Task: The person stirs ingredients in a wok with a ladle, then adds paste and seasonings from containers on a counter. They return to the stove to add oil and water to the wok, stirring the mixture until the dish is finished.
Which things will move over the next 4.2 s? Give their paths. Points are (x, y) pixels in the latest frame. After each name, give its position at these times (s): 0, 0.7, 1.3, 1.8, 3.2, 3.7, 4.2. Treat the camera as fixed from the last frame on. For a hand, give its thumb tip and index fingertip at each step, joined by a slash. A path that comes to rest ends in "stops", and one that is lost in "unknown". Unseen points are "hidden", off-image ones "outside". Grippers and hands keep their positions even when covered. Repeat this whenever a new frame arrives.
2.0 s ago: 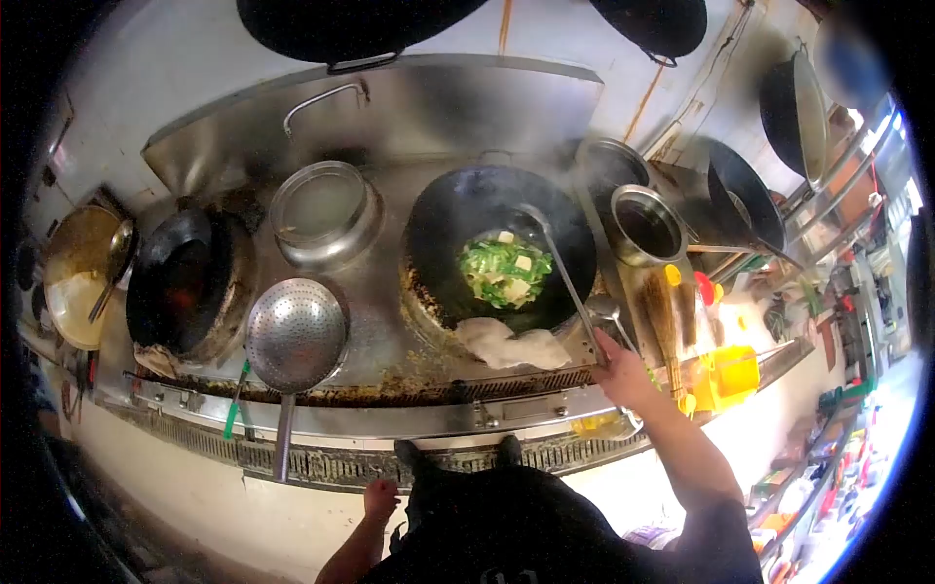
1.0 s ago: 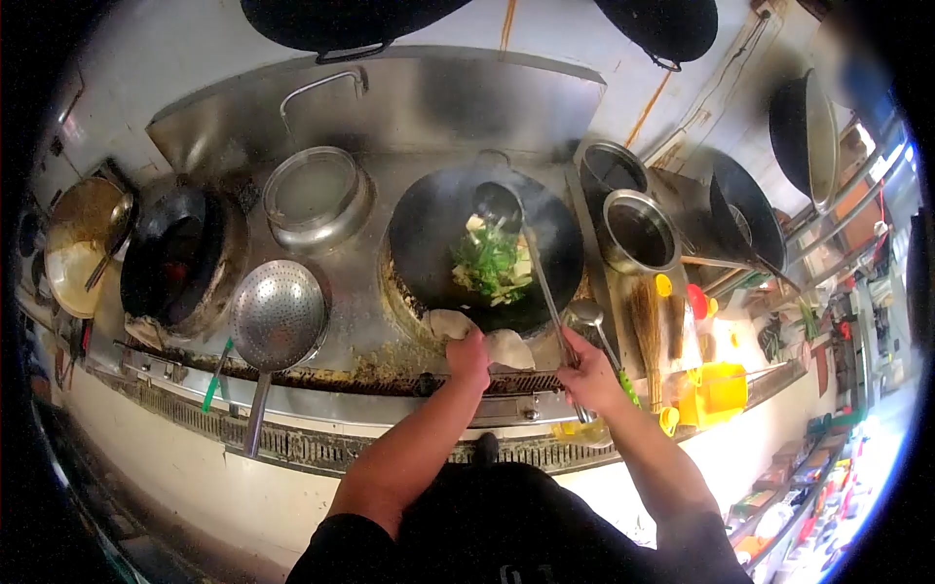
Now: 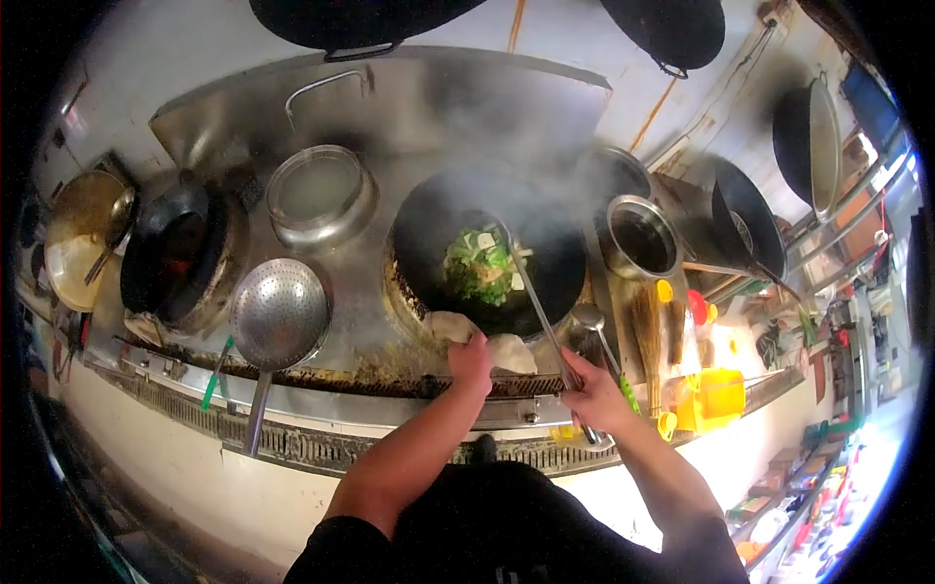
long-handled steel ladle: (524, 277) (518, 310) (541, 267) (509, 307) (545, 271) (515, 316) (500, 306)
right hand: (569, 398)/(563, 351) (572, 366)/(546, 350) (567, 363)/(567, 323) (577, 370)/(550, 349) (573, 388)/(574, 344) (554, 363)/(544, 352) (550, 363)/(543, 350)

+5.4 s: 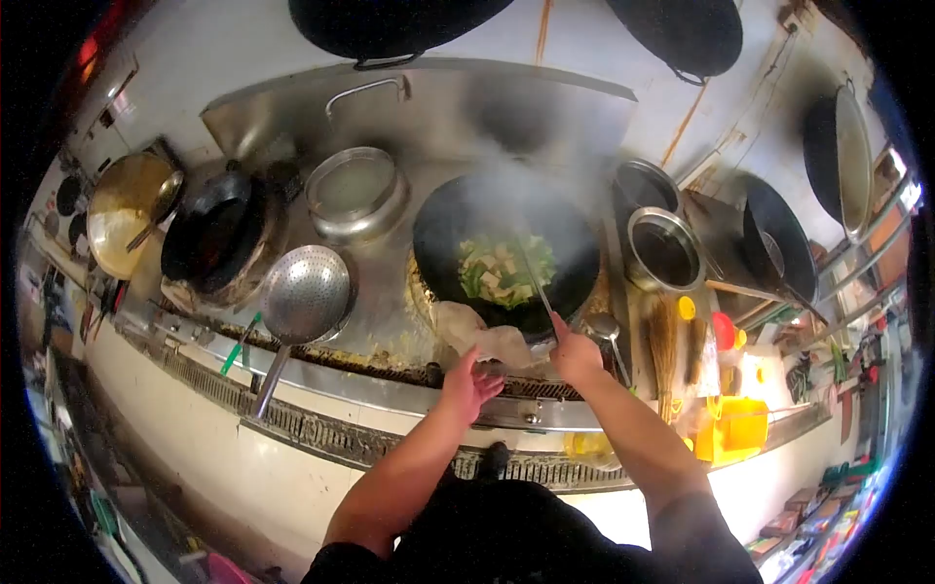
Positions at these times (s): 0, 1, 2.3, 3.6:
long-handled steel ladle: (533, 274) (526, 292) (526, 292) hidden
left hand: (475, 352)/(483, 361) (359, 578)/(359, 577) (368, 576)/(369, 575) (461, 522)/(456, 518)
right hand: (557, 354)/(560, 315) (542, 431)/(543, 436) (541, 429)/(543, 428) (628, 563)/(624, 561)

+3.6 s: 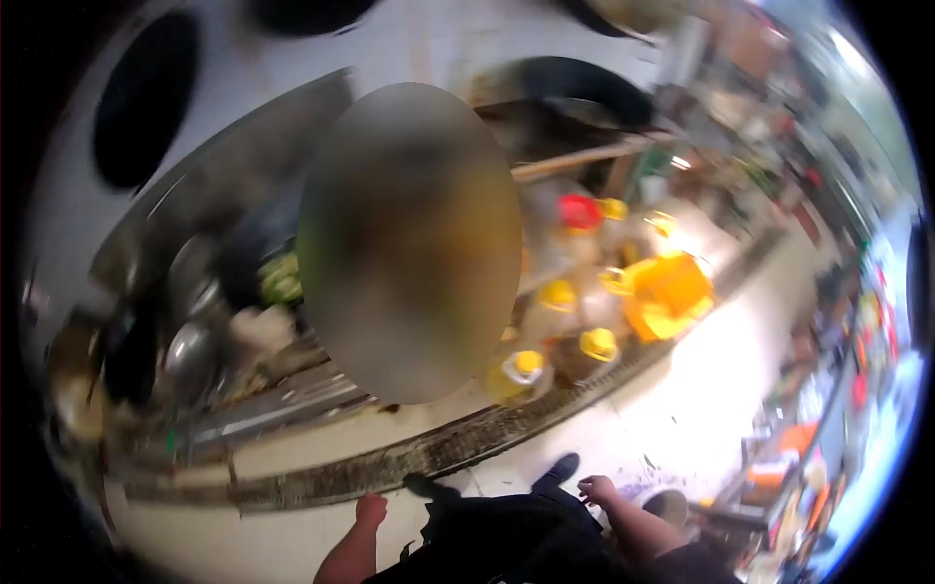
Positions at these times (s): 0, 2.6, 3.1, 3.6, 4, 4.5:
left hand: (383, 503)/(379, 501) (763, 235)/(765, 240) (759, 200)/(758, 206) unknown
right hand: (578, 486)/(578, 485) outside (721, 17)/(721, 13) unknown

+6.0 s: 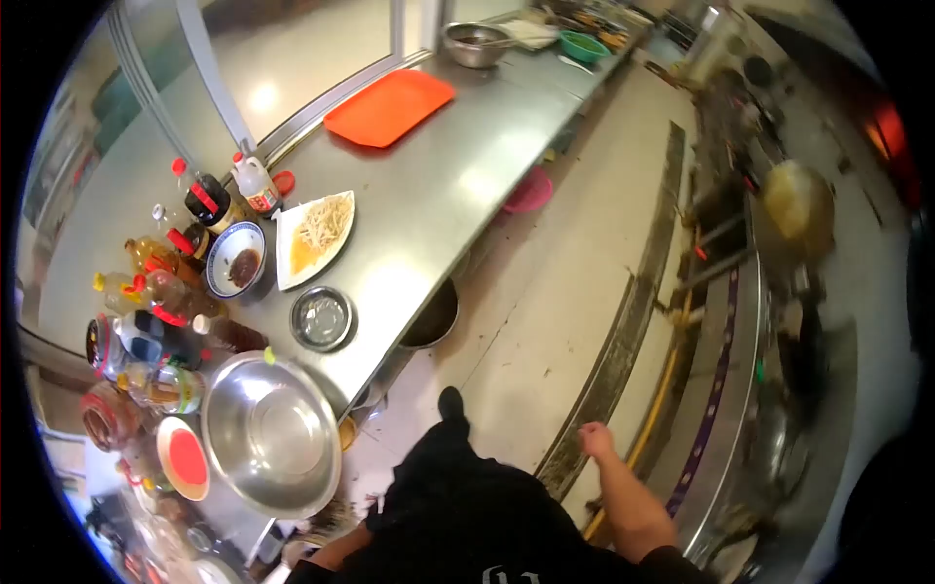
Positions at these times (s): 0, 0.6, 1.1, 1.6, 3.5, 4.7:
left hand: (376, 520)/(371, 521) (450, 436)/(453, 442) (481, 388)/(483, 399) (503, 399)/(504, 408) (471, 372)/(468, 359) (669, 355)/(667, 355)
right hand: (577, 434)/(581, 431) (491, 248)/(490, 248) (480, 236)/(480, 236) (528, 209)/(526, 207) (653, 410)/(656, 409) outside

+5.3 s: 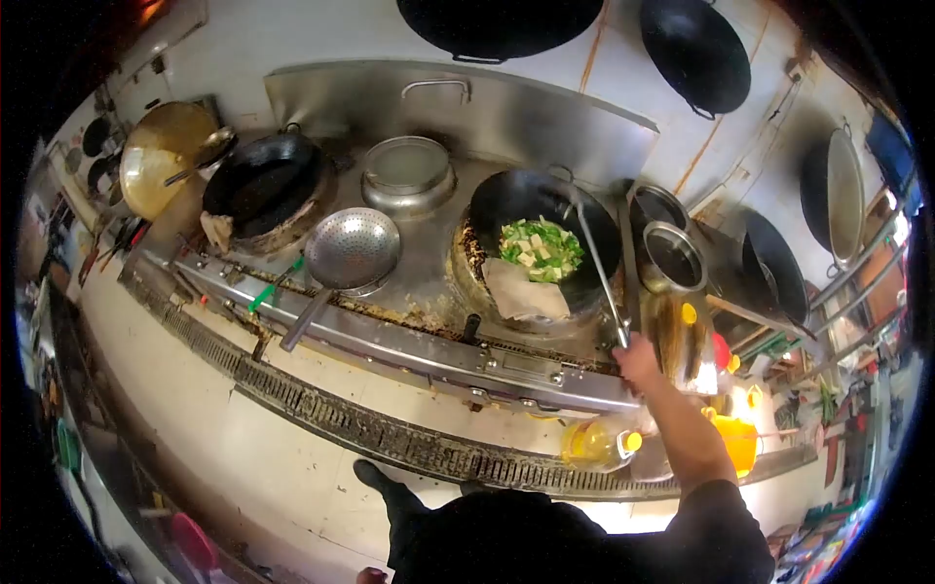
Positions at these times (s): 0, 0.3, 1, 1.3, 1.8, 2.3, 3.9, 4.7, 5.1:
long-handled steel ladle: (589, 241) (593, 265) (329, 582) outside hidden hidden hidden hidden hidden
left hand: (382, 569)/(378, 569) outside outside unknown
right hand: (619, 348)/(628, 341) (633, 350)/(641, 341) (416, 502)/(423, 501) outside unknown

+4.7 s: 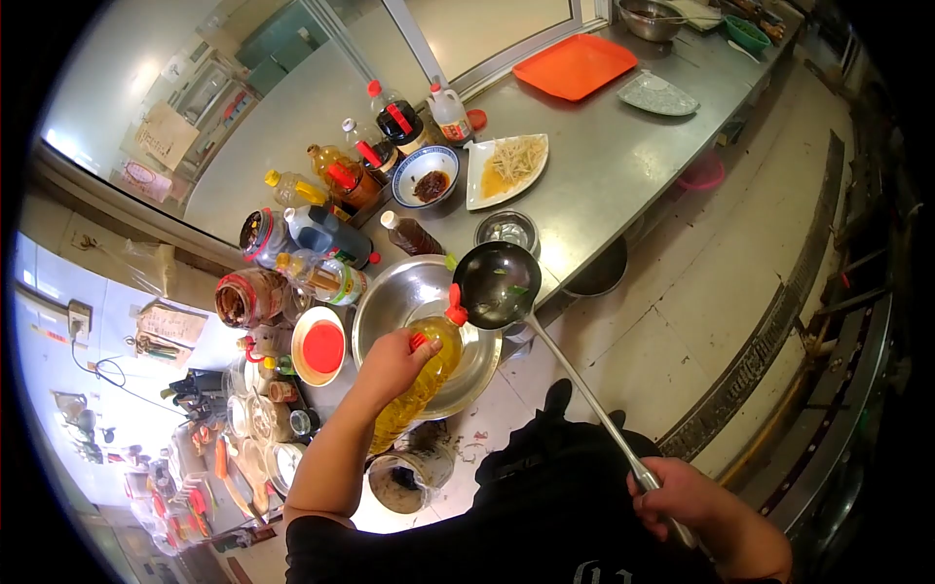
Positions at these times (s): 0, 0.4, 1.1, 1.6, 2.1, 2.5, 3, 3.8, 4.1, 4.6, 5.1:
long-handled steel ladle: (551, 345) (551, 345) (548, 303) (585, 257) (596, 178) (600, 140) (601, 142) (760, 214) (864, 434) hidden hidden
large oil bottle with red cap and handle: (416, 375) (416, 374) (305, 208) (357, 204) (347, 190) (347, 190) (347, 190) (347, 190) hidden hidden hidden
left hand: (437, 345)/(418, 344) (437, 343)/(418, 346) (265, 199)/(282, 207) (331, 186)/(340, 192) (329, 186)/(331, 198) (395, 118)/(395, 124) (398, 109)/(397, 113) (598, 149)/(589, 144) (722, 369)/(724, 360) (745, 392)/(743, 386) (775, 450)/(775, 447)

